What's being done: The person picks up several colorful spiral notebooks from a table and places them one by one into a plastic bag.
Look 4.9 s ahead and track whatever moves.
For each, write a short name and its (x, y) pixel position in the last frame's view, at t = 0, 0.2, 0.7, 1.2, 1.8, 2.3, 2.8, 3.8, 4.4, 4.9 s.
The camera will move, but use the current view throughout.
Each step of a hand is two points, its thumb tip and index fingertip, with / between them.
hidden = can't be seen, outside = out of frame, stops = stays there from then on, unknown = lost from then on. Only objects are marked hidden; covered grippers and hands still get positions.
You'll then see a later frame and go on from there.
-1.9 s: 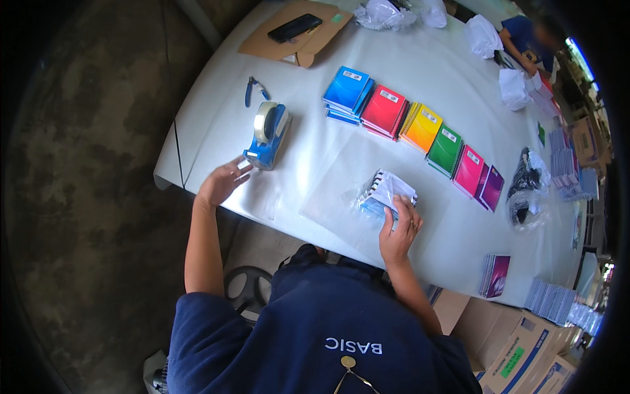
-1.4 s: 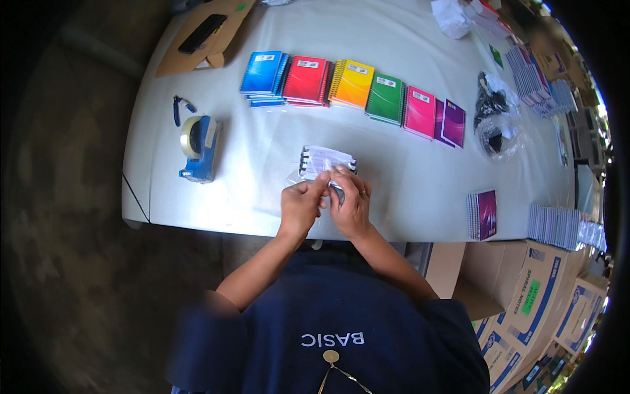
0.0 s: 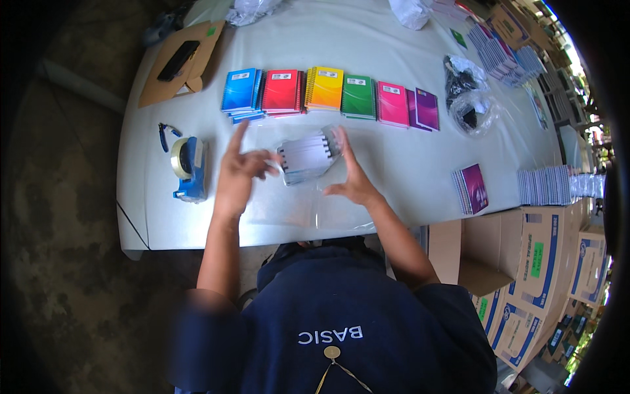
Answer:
plastic-wrapped pack of spiral notebooks: (305, 159) (296, 159) (299, 161) (295, 159) (296, 154) (303, 156) (302, 156) (399, 170) (484, 182) (484, 182)
purple spiral notebook: (427, 108) (427, 108) (427, 108) (427, 108) (427, 108) (427, 108) (427, 108) (427, 108) (427, 105) (431, 164)
left hand: (259, 154)/(249, 129) (258, 173)/(237, 137) (314, 180)/(302, 159) (288, 133)/(287, 128) (297, 164)/(305, 155) (178, 182)/(187, 186) (165, 196)/(171, 201) (373, 180)/(393, 152) (421, 126)/(426, 108) (394, 121)/(398, 103)
right hand: (322, 191)/(343, 127) (295, 185)/(321, 129) (307, 148)/(312, 127) (304, 179)/(296, 164) (305, 168)/(309, 148) (311, 167)/(310, 154) (309, 167)/(308, 153) (417, 194)/(429, 149) (462, 195)/(467, 180) (432, 160)/(428, 155)

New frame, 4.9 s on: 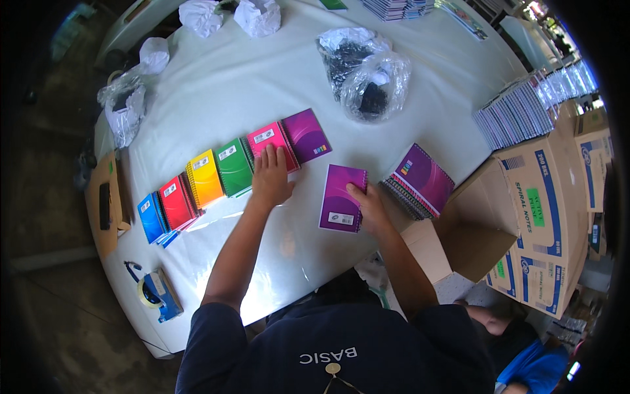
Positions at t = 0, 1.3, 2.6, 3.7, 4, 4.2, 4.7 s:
stack of assorted spiral notebooks: hidden (305, 214) (304, 219) (297, 212) (297, 217) (295, 219) (286, 232)
purple spiral notebook: (343, 198) (305, 216) hidden hidden hidden hidden hidden
pink spiral notebook: (272, 148) (294, 190) (303, 220) hidden hidden hidden hidden
green spiral notebook: (235, 165) (235, 165) (277, 213) (282, 226) hidden hidden hidden
yellow spiral notebook: (205, 178) (205, 178) (205, 178) (230, 182) (292, 214) (297, 214) (292, 225)
yellow spiral notebook: hidden hidden hidden (206, 187) (206, 187) (208, 182) (258, 260)
left hand: (289, 164)/(282, 144) (274, 214)/(271, 199) (258, 236)/(256, 222) (231, 217)/(222, 194) (243, 211)/(230, 190) (221, 199)/(212, 186) (236, 232)/(233, 227)
right hand: (347, 186)/(344, 179) (330, 194)/(309, 195) (314, 205)/(303, 202) (303, 213)/(297, 200) (305, 215)/(299, 202) (310, 214)/(299, 205) (304, 210)/(284, 214)

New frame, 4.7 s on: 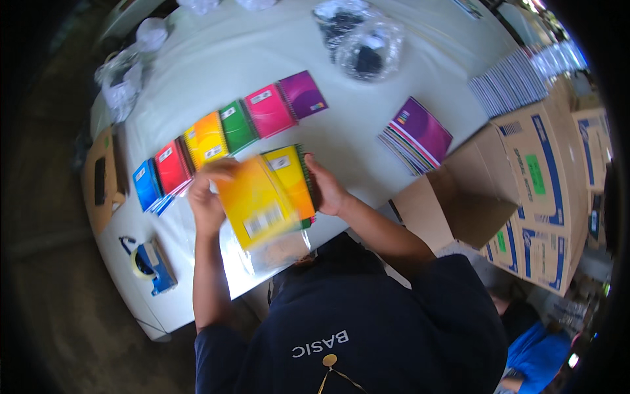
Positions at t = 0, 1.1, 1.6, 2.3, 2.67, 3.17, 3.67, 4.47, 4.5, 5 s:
stack of assorted spiral notebooks: (285, 187) (253, 209) (246, 203) (231, 218) (241, 219) (240, 213) (241, 210) (236, 251) (238, 249) (242, 239)
yellow spiral notebook: (256, 201) (235, 222) (230, 214) (231, 219) hidden hidden hidden hidden hidden hidden
red spiral notebook: (172, 165) (172, 165) (172, 163) (234, 224) (250, 232) (245, 217) (245, 207) hidden hidden hidden
blue spiral notebook: (147, 184) (147, 184) (147, 184) (147, 184) (147, 184) (147, 184) (173, 199) (241, 266) (243, 263) (247, 255)
left hand: (234, 182)/(231, 175) (214, 190)/(204, 173) (154, 176)/(158, 173) (221, 238)/(208, 202) (255, 233)/(233, 206) (229, 218)/(223, 197) (181, 227)/(181, 221) (252, 268)/(213, 230) (253, 266)/(216, 229) (246, 253)/(237, 234)
right hand: (304, 163)/(284, 169) (254, 213)/(253, 193) (242, 203)/(241, 193) (238, 234)/(236, 199) (240, 239)/(243, 199) (241, 224)/(243, 194) (246, 207)/(247, 196) (241, 274)/(241, 225) (242, 271)/(242, 224) (250, 252)/(251, 221)

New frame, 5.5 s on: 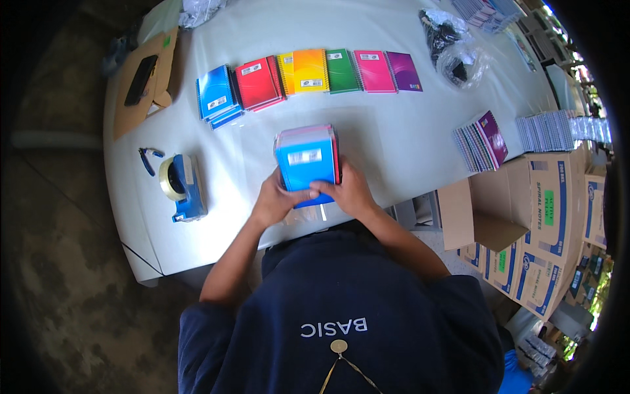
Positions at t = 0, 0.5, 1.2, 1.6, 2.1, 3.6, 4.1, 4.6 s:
stack of assorted spiral notebooks: (307, 165) (312, 163) (311, 164) (311, 164) (314, 164) (322, 163) (318, 167) (307, 144)
blue spiral notebook: (307, 173) (311, 163) (309, 164) (309, 164) (312, 162) (322, 163) (317, 168) hidden
clear plastic wrapping sheet: (311, 171) (311, 171) (318, 166) (318, 165) (321, 167) (313, 172) (320, 174) (311, 149)
left hand: (315, 191)/(305, 175) (294, 157)/(278, 140) (268, 170)/(258, 165) (279, 177)/(274, 181) (324, 181)/(320, 164) (178, 232)/(184, 234) (312, 159)/(291, 164) (300, 154)/(284, 129)
right hand: (312, 184)/(328, 163) (331, 152)/(340, 137) (365, 159)/(368, 158) (366, 156)/(367, 157) (324, 167)/(328, 171) (330, 177)/(312, 145) (320, 181)/(305, 136) (318, 164)/(334, 123)

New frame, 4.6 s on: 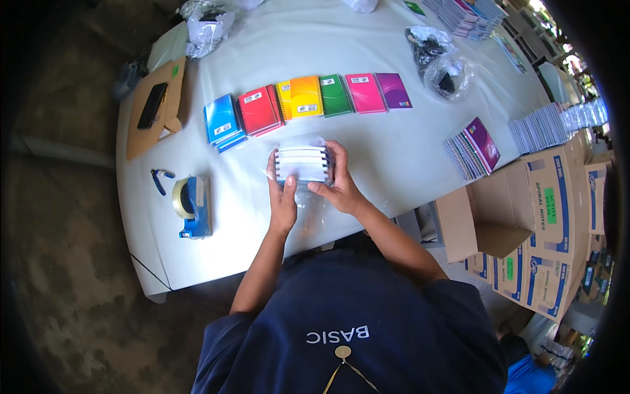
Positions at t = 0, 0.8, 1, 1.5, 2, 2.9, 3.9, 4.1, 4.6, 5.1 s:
stack of assorted spiral notebooks: (301, 165) (300, 164) (298, 164) (302, 165) (301, 165) (295, 172) (282, 166) stops
clear plastic wrapping sheet: (301, 167) (299, 162) (297, 165) (301, 165) (297, 167) (294, 175) (279, 166) stops
left hand: (294, 174)/(280, 152) (299, 165)/(269, 137) (298, 146)/(293, 134) (208, 197)/(194, 191) (192, 237)/(203, 237) (297, 192)/(296, 205) (274, 192)/(240, 162) (280, 189)/(273, 184) (274, 186)/(246, 161) (307, 184)/(282, 158)
right hand: (310, 183)/(324, 144) (306, 184)/(297, 164) (304, 180)/(293, 165) (307, 178)/(307, 157) (309, 175)/(308, 159) (307, 184)/(291, 162) (303, 193)/(303, 137) (294, 178)/(287, 155) (281, 178)/(292, 139) (290, 166)/(298, 135)

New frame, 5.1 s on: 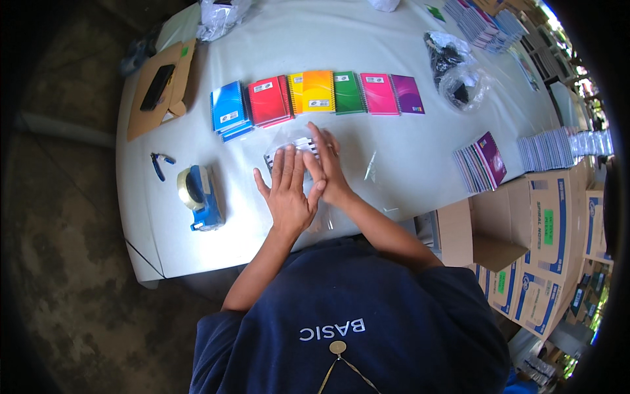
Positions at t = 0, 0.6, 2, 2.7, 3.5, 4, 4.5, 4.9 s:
plastic-wrapped pack of spiral notebooks: (485, 161) (485, 161) (485, 161) (485, 161) (511, 153) (522, 150) (526, 153) (555, 149)
plastic-wrapped pack of spiral notebooks: (467, 171) (467, 171) (467, 171) (467, 171) (499, 161) (513, 156) (519, 158) (548, 154)
stack of assorted spiral notebooks: (293, 162) (296, 161) (293, 161) (289, 178) (479, 154) (519, 146) (524, 146) (559, 139)
clear plastic wrapping sheet: (293, 159) (296, 161) (293, 161) (289, 178) (479, 154) (519, 146) (524, 146) (559, 139)
left hand: (316, 181)/(293, 152) (286, 152)/(287, 144) (235, 178)/(251, 186) (290, 196)/(274, 159) (474, 163)/(461, 134) (512, 137)/(493, 133) (516, 139)/(501, 133) (556, 124)/(544, 110)
right hand: (300, 161)/(311, 130) (294, 179)/(287, 165) (304, 177)/(302, 158) (302, 191)/(299, 167) (496, 171)/(492, 164) (535, 164)/(528, 160) (541, 161)/(528, 153) (570, 168)/(561, 150)

